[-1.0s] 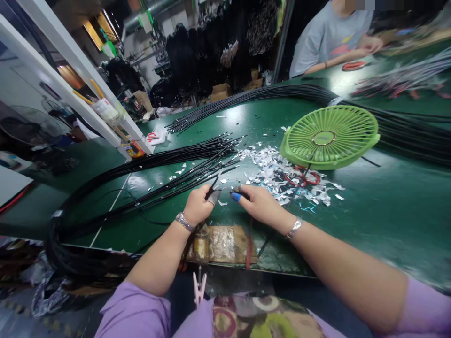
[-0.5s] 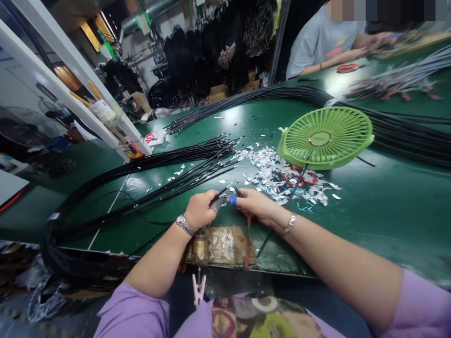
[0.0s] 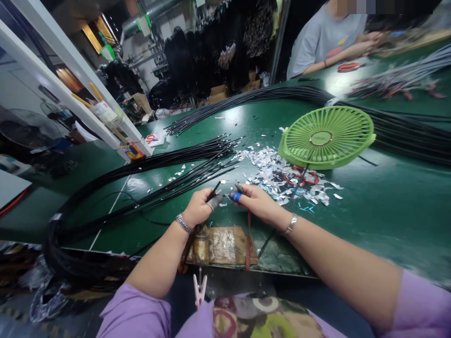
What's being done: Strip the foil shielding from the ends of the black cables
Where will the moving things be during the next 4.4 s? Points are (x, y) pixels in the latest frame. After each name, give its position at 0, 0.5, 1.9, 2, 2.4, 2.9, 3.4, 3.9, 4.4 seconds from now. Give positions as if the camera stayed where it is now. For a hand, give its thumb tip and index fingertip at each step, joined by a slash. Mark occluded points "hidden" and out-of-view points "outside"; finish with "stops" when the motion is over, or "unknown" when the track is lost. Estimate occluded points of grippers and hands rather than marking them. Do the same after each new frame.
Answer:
small snips with red strap: (240, 191) (243, 191) (237, 197) (237, 204) (242, 189) (238, 199) (238, 193) (238, 194) (258, 183)
right hand: (228, 194)/(234, 200) (232, 193)/(241, 199) (238, 201)/(234, 203) (237, 204)/(232, 207) (229, 193)/(234, 199) (232, 202)/(240, 204) (225, 201)/(234, 204) (221, 199)/(230, 202) (243, 175)/(250, 184)

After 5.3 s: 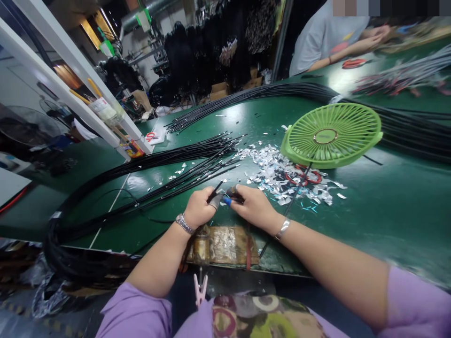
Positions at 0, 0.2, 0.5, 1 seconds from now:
small snips with red strap: (237, 196) (239, 195) (242, 192) (248, 187)
right hand: (230, 201)/(238, 202) (228, 201)/(237, 203) (228, 201)/(239, 202) (233, 191)/(237, 192)

